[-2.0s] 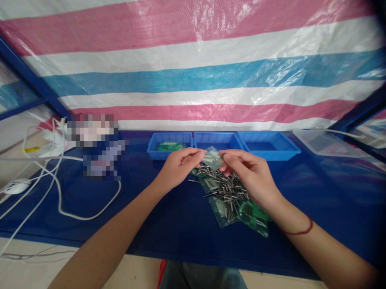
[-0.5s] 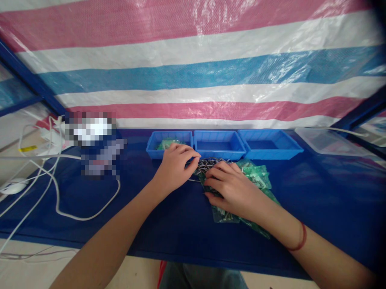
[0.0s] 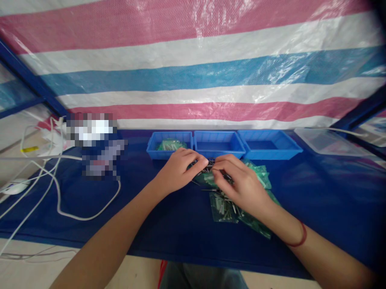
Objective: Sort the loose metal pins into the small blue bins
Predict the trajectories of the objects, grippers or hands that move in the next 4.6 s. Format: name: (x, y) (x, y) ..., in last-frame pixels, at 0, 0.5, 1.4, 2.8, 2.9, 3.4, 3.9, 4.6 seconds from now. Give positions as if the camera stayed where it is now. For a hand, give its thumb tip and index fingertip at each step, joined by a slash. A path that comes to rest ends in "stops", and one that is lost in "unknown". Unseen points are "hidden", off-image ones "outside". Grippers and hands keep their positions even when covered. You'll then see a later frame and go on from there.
small green plastic bag of parts: (207, 176) (215, 168) (218, 160) (173, 144) stops
small green plastic bag of parts: hidden hidden hidden hidden hidden (203, 165) (202, 164) (212, 159)
left hand: (207, 163)/(207, 166) (206, 160)/(202, 169) (204, 159)/(210, 155) (201, 181)/(196, 174) (201, 179)/(196, 174) (200, 165)/(197, 166) (200, 160)/(198, 161) (206, 159)/(208, 160)
right hand: (216, 173)/(212, 175) (226, 158)/(224, 160) (228, 155)/(227, 155) (212, 183)/(211, 187) (212, 183)/(211, 187) (212, 181)/(213, 185) (213, 178)/(209, 176) (219, 167)/(213, 167)

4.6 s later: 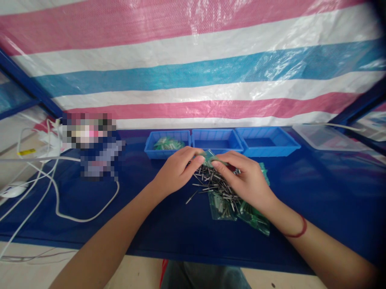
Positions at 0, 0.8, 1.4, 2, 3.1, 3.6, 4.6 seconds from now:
small green plastic bag of parts: (207, 158) (213, 156) (208, 158) (171, 144) stops
small green plastic bag of parts: (223, 207) (223, 207) (223, 207) (223, 207) (221, 207) (222, 201) (209, 167)
left hand: (203, 158)/(205, 158) (203, 159)/(205, 151) (198, 154)/(199, 147) (170, 140)/(170, 137) (193, 161)/(195, 162) (196, 164)/(198, 165) (207, 172)/(205, 173)
right hand: (216, 166)/(210, 165) (222, 156)/(222, 148) (224, 163)/(220, 163) (221, 163)/(215, 161) (224, 228)/(216, 204) (216, 201)/(219, 204) (217, 169)/(214, 165)

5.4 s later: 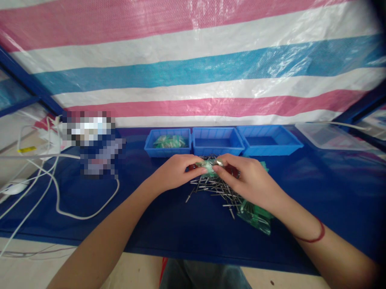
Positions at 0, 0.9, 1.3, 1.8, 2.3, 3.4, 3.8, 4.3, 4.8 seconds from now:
small green plastic bag of parts: (209, 167) (209, 162) (209, 152) (204, 151) (189, 138) (187, 141) (187, 141) (187, 142) (172, 141)
left hand: (207, 171)/(205, 171) (202, 161)/(200, 162) (198, 153)/(198, 156) (196, 147)/(196, 142) (180, 136)/(179, 130) (180, 137)/(179, 132) (180, 137)/(179, 132) (179, 138)/(180, 133) (167, 137)/(164, 132)
right hand: (217, 169)/(218, 173) (217, 166)/(218, 165) (221, 158)/(218, 160) (226, 164)/(216, 153) (222, 167)/(212, 156) (216, 173)/(207, 170) (216, 174)/(209, 174) (216, 174)/(210, 176) (220, 171)/(216, 173)

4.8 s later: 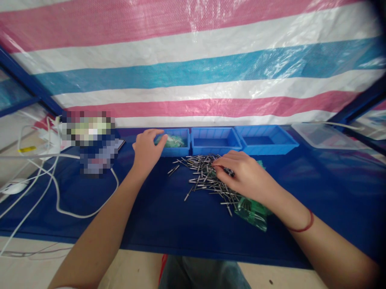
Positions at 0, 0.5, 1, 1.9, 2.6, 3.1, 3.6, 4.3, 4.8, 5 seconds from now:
small green plastic bag of parts: (257, 168) (256, 170) (256, 172) (218, 151) (170, 139) (160, 141) stops
small green plastic bag of parts: hidden (267, 199) (267, 199) (267, 199) (267, 201) (270, 196) (231, 162) (208, 151) stops
left hand: (166, 137)/(163, 132) (214, 186)/(215, 172) (247, 238)/(254, 218) (203, 154)/(208, 154) (174, 139)/(172, 131) (201, 162)/(203, 152) (216, 175)/(215, 160) (199, 156)/(198, 156) (197, 150)/(201, 151) (197, 152)/(197, 149)
right hand: (218, 169)/(214, 172) (231, 169)/(226, 169) (259, 165)/(262, 168) (235, 149)/(230, 151) (260, 211)/(253, 182) (260, 202)/(260, 182) (222, 163)/(222, 157) (216, 155)/(217, 157) (226, 149)/(218, 149) (219, 156)/(215, 148)

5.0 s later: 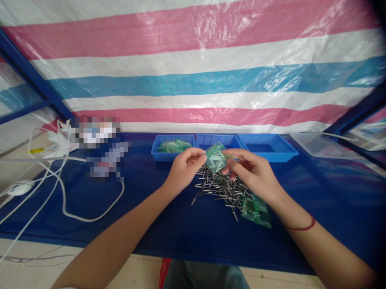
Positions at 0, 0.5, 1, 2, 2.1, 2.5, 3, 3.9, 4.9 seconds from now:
small green plastic bag of parts: (215, 158) (178, 145) stops
small green plastic bag of parts: (256, 210) (256, 210) (255, 207) (258, 215) (259, 216) (266, 216) (262, 193) (227, 173) (225, 171)
left hand: (206, 157)/(205, 154) (176, 144)/(175, 142) (244, 217)/(245, 191) (237, 211)/(237, 207) (237, 211)/(237, 207) (236, 211)/(237, 207) (235, 211)/(237, 207) (224, 178)/(220, 181) (216, 165)/(219, 167)
right hand: (228, 161)/(222, 154) (235, 168)/(230, 162) (253, 216)/(247, 196) (252, 223)/(247, 198) (252, 221)/(247, 199) (256, 219)/(253, 201) (261, 198)/(261, 181) (234, 174)/(235, 164) (241, 166)/(234, 169)

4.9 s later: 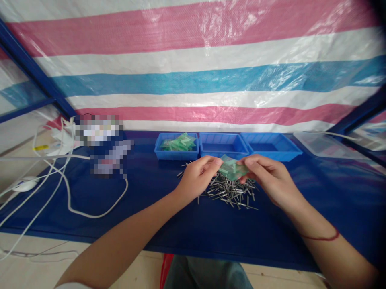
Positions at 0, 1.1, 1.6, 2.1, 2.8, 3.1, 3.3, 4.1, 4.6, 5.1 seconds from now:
small green plastic bag of parts: (231, 168) (226, 160) (185, 139) (182, 141) (182, 141) (182, 141) (182, 141) (182, 141) hidden hidden
small green plastic bag of parts: (254, 170) (254, 170) (254, 170) (254, 170) (253, 168) (256, 162) (226, 158) (218, 157) (166, 137) (182, 140)
left hand: (221, 163)/(223, 164) (214, 156)/(213, 155) (175, 135)/(176, 132) (182, 140)/(181, 135) (225, 179)/(227, 178) (224, 175)/(226, 163) (218, 163)/(218, 156) (212, 157)/(211, 149) (160, 132)/(160, 128) (173, 138)/(176, 130)
right hand: (246, 164)/(239, 166) (242, 169)/(239, 163) (244, 165)/(241, 164) (253, 199)/(250, 193) (263, 168)/(264, 168) (267, 161)/(264, 158) (240, 157)/(234, 155) (230, 157)/(228, 155) (253, 163)/(250, 166) (258, 168)/(255, 163)

